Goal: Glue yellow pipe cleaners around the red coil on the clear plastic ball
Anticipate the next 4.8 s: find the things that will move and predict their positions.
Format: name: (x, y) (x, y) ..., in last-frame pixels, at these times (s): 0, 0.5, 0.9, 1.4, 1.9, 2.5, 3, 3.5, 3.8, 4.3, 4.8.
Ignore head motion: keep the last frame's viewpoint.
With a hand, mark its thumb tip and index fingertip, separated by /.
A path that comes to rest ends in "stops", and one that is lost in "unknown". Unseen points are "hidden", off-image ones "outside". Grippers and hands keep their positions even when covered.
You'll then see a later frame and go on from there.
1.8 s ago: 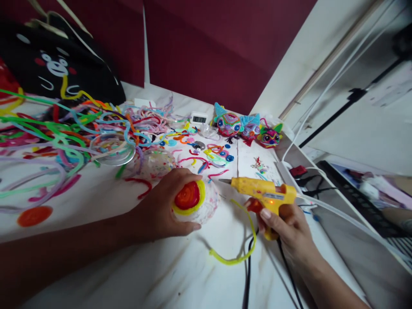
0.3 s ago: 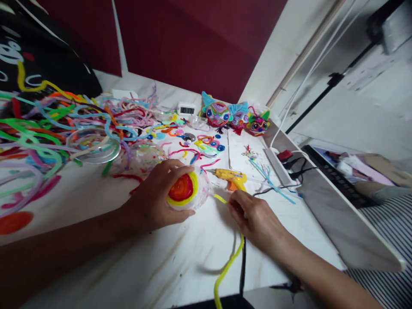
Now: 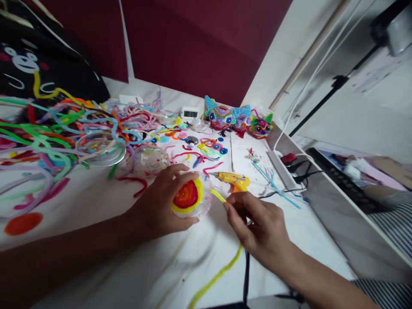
yellow pipe cleaner: (237, 254) (227, 254) (222, 253) (218, 252) (215, 251) (213, 246) stops
left hand: (191, 212)/(197, 177) (190, 214)/(197, 178) (192, 215)/(196, 178) (192, 213)/(195, 177) (192, 214)/(195, 178) (191, 211)/(195, 177) (194, 213)/(194, 176) (185, 209)/(195, 177) (188, 213)/(195, 182) (183, 217)/(200, 192) (185, 219)/(202, 190)
right hand: (230, 206)/(227, 213) (222, 203)/(217, 210) (217, 204)/(211, 202) (210, 202)/(206, 201) (210, 201)/(204, 198) (210, 201)/(203, 195) (209, 197)/(202, 194) (208, 198)/(201, 196) (207, 198)/(202, 199) stops

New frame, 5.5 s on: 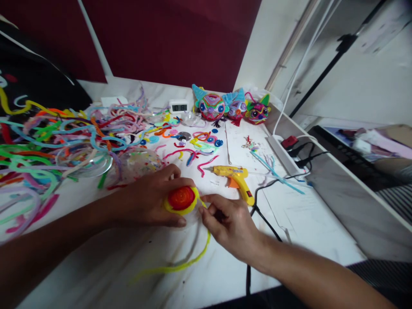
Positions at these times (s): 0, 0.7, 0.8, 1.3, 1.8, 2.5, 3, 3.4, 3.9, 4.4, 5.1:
clear plastic ball with red coil: (182, 202) (182, 204) (183, 204) (183, 204) (182, 207) (183, 207) (181, 208) (180, 207) (180, 211) (178, 211) (179, 207)
yellow pipe cleaner: (203, 252) (199, 255) (200, 255) (197, 252) (196, 254) (197, 253) (192, 255) (191, 252) (188, 258) (188, 260) (191, 263)
left hand: (187, 222)/(195, 192) (187, 224)/(193, 194) (187, 228)/(193, 194) (186, 227)/(193, 184) (172, 230)/(194, 191) (177, 233)/(192, 196) (177, 236)/(192, 196) (179, 235)/(191, 197) (177, 242)/(190, 198) (173, 237)/(187, 196) (184, 237)/(186, 183)
right hand: (201, 209)/(193, 206) (197, 213)/(191, 214) (198, 213)/(190, 212) (198, 214)/(192, 207) (199, 215)/(192, 208) (199, 213)/(192, 208) (197, 213)/(191, 205) (192, 216)/(189, 208) (195, 217)/(189, 210) (195, 219)/(189, 203) (197, 224)/(185, 202)

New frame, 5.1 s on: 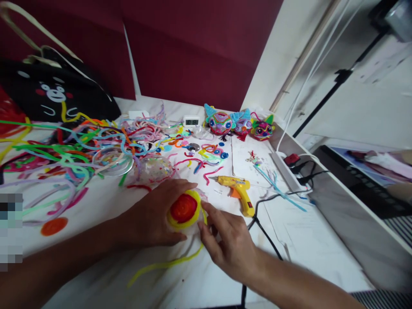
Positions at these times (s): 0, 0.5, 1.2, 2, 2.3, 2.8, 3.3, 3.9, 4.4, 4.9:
clear plastic ball with red coil: (185, 209) (187, 206) (187, 204) (188, 203) (188, 204) (190, 208) (192, 215) (193, 217) stops
yellow hot glue gun: (238, 185) (238, 185) (238, 185) (238, 188) (253, 179) (252, 174) (248, 196) (248, 201) (251, 203) (251, 204)
yellow pipe cleaner: (193, 256) (192, 255) (192, 247) (192, 248) (191, 249) (189, 253) (191, 258) (190, 261) stops
left hand: (187, 238)/(193, 188) (185, 222)/(196, 202) (177, 215)/(196, 203) (176, 217)/(197, 209) (178, 217)/(197, 210) (184, 215)/(197, 216) (186, 220)/(200, 224) (186, 223)/(201, 228) (188, 225)/(201, 227) (189, 225)/(202, 226)
right hand: (201, 223)/(193, 202) (203, 224)/(194, 198) (206, 221)/(202, 203) (242, 200)/(248, 205) (255, 191)/(258, 197) (250, 202)/(251, 189) (245, 218)/(245, 203) (244, 223)/(238, 213) (246, 226)/(241, 222) (248, 227)/(242, 223)

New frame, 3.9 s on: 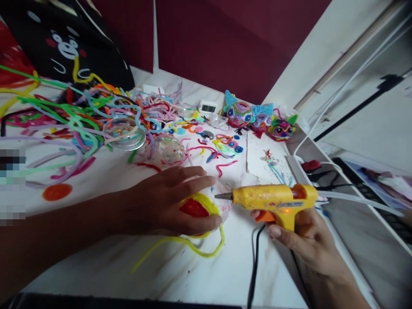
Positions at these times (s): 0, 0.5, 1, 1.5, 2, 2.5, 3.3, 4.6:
left hand: (195, 212)/(215, 221) (198, 215)/(217, 219) (199, 214)/(218, 218) (199, 219)/(217, 221) stops
right hand: (266, 224)/(261, 212) (264, 226)/(259, 221) (264, 228)/(261, 223) (265, 229)/(263, 223) (264, 228)/(263, 217) (265, 228)/(265, 218) (264, 228)/(264, 210) (265, 226)/(266, 212)

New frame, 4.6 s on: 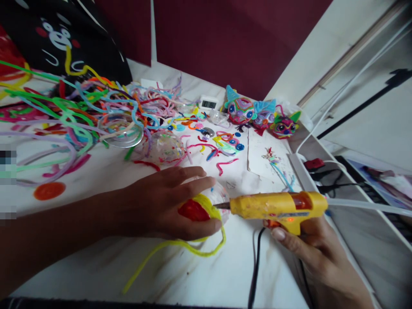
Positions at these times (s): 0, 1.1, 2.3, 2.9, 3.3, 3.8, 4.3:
clear plastic ball with red coil: (204, 209) (204, 199) (202, 190) (202, 191) (201, 196) (200, 198) (199, 198)
yellow hot glue gun: (282, 209) (284, 180) (256, 191) stops
yellow pipe cleaner: (200, 252) (197, 248) (217, 256) stops
left hand: (197, 218)/(214, 223) (188, 211)/(211, 213) (189, 205)/(212, 202) (188, 206)/(213, 203) (189, 206)/(213, 194) (189, 206)/(210, 191) (188, 205)/(210, 189)
right hand: (268, 228)/(269, 213) (274, 198)/(284, 197) (228, 211)/(228, 220) (231, 210)/(225, 219) (231, 210)/(223, 214) (229, 212)/(222, 217) (225, 211)/(218, 215)

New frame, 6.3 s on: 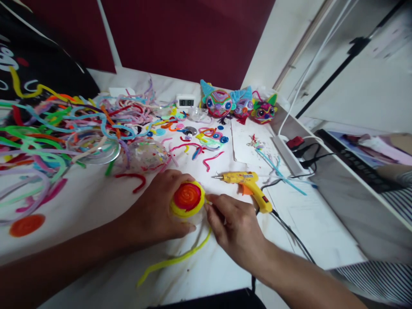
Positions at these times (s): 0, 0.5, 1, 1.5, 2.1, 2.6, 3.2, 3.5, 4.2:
yellow pipe cleaner: (198, 247) (193, 245) (186, 241) stops
left hand: (187, 218)/(191, 184) (183, 217)/(190, 184) (183, 217)/(190, 184) (183, 218)/(190, 185) (189, 225)/(190, 185) (190, 233)/(192, 174) (183, 228)/(191, 191) (184, 229)/(191, 193) (187, 232)/(191, 182)
right hand: (210, 204)/(200, 204) (208, 206)/(197, 200) (207, 208)/(196, 204) (207, 207)/(198, 210) (202, 200)/(199, 209) stops

